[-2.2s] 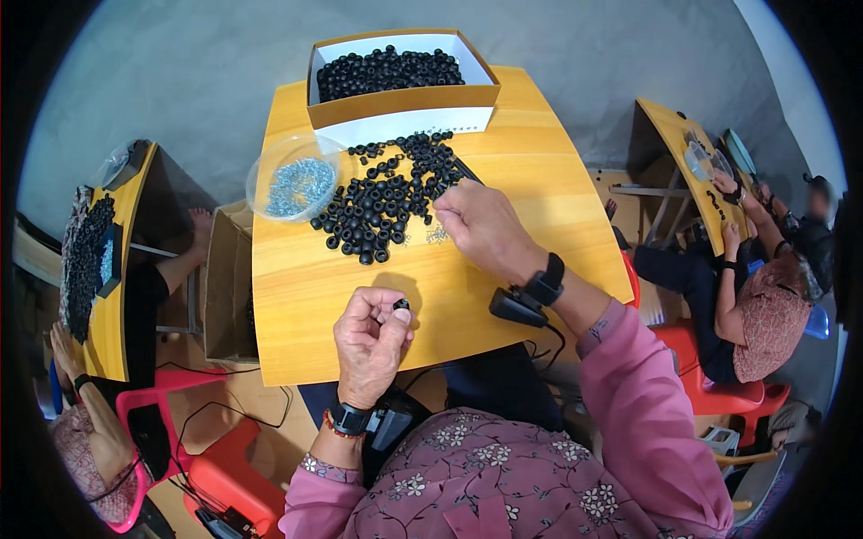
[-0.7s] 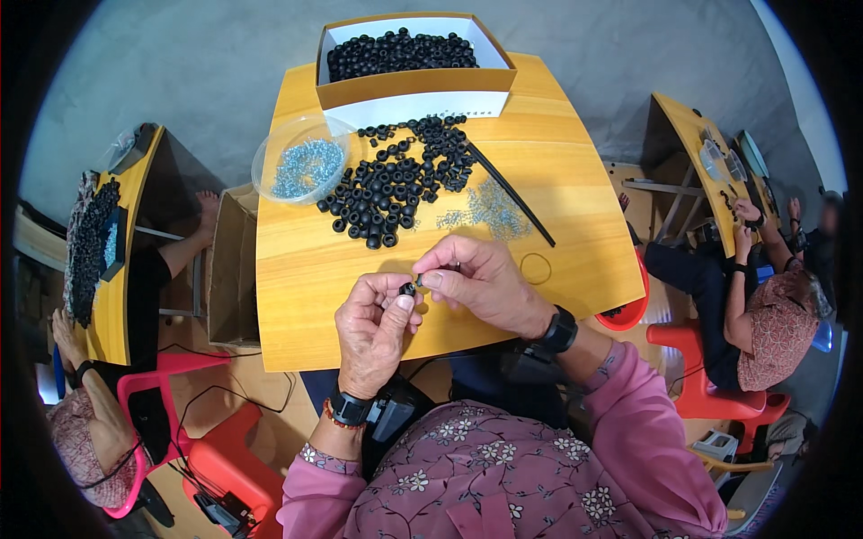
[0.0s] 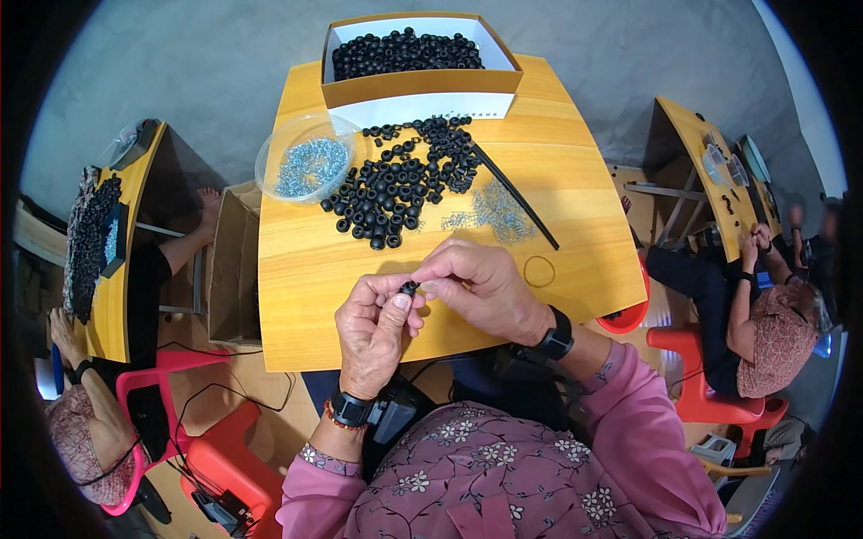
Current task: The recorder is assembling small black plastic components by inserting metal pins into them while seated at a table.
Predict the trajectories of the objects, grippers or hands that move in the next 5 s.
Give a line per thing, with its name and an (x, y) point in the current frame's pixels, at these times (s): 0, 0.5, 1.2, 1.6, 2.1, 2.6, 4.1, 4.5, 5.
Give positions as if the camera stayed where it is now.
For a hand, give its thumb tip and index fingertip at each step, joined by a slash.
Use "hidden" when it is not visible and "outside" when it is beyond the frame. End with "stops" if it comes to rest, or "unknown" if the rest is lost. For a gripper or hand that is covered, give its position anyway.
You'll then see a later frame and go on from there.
right hand: (430, 282)/(420, 280) (429, 287)/(412, 281) (424, 295)/(416, 292) (426, 295)/(415, 291) (429, 298)/(419, 298) (428, 306)/(431, 297) (424, 318)/(409, 281) (421, 320)/(418, 286) (421, 318)/(427, 288)

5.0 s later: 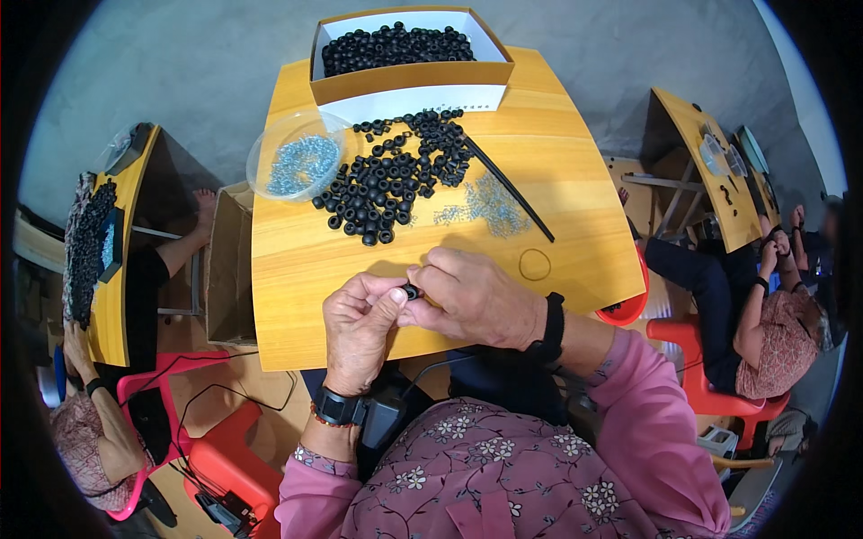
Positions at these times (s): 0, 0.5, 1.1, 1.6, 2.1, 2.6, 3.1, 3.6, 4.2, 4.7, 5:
round black plastic shell: (410, 291) (411, 292) (413, 291) (394, 288) (376, 284) hidden hidden hidden hidden hidden hidden
round black plastic shell: hidden hidden hidden hidden hidden hidden (409, 229) (410, 274) (408, 288) (405, 285) (396, 286)
left hand: (398, 291)/(403, 285) (401, 290)/(405, 288) (402, 287)/(407, 291) (398, 290)/(401, 293) (367, 288)/(372, 280) (207, 304)/(183, 307) (320, 304)/(305, 280) (415, 291)/(402, 265) (414, 295)/(403, 287) (405, 289)/(403, 286) (400, 290)/(388, 289)
right hand: (413, 314)/(419, 283) (413, 308)/(422, 291) (417, 308)/(427, 287) (408, 309)/(411, 294) (452, 309)/(449, 293) (438, 239)/(436, 232) (417, 231)/(420, 227) (424, 276)/(425, 269) (433, 228)/(436, 224) (464, 202)/(459, 207) (478, 212)/(467, 206)

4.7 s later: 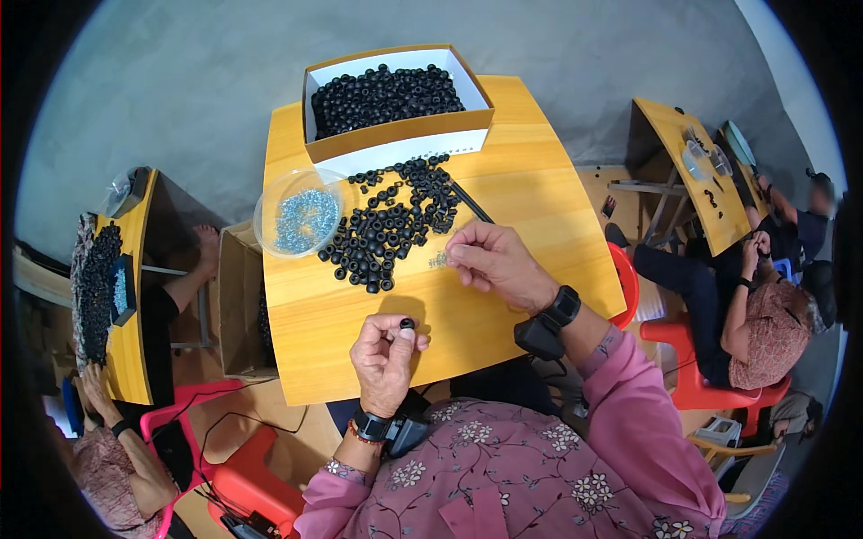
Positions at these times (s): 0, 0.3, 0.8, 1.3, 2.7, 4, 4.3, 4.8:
small metal spring pin: (445, 253) (452, 261) (444, 304) (416, 309) hidden hidden hidden hidden
left hand: (408, 328)/(406, 325) (404, 329)/(393, 329) (406, 327)/(410, 307) (405, 324)/(400, 308) (415, 320)/(405, 305) (404, 317)/(399, 310) (403, 319)/(402, 309) (399, 319)/(393, 306)
right hand: (455, 250)/(451, 253) (467, 261)/(457, 256) (455, 305)/(446, 301) (425, 304)/(417, 300) (438, 323)/(428, 310) (434, 261)/(431, 256) (429, 245)/(433, 243) (433, 306)/(436, 302)

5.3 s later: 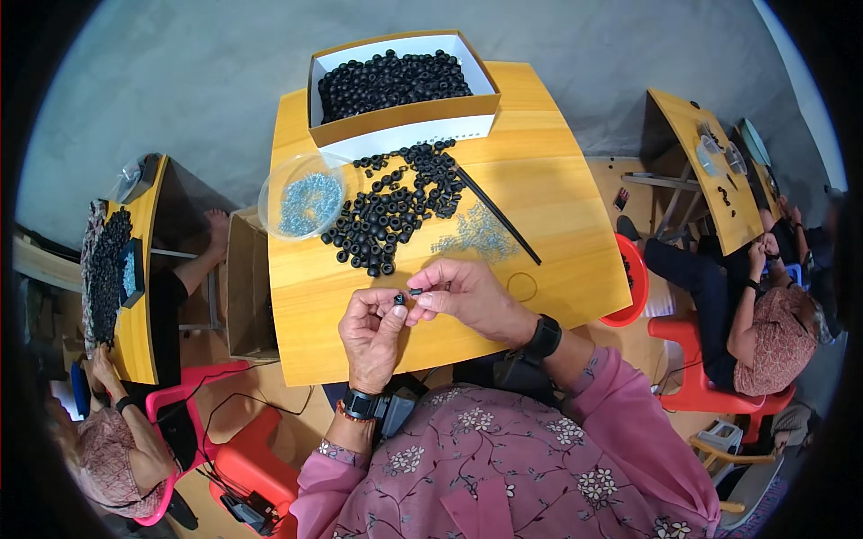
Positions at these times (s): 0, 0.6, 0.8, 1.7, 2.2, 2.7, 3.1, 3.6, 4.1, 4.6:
right hand: (422, 297)/(412, 288) (418, 296)/(408, 288) (416, 295)/(408, 288) (418, 303)/(408, 296) (422, 311)/(405, 298) (429, 306)/(418, 302) (434, 306)/(416, 298) (431, 303)/(412, 296) (428, 305)/(415, 297) (419, 322)/(406, 279)

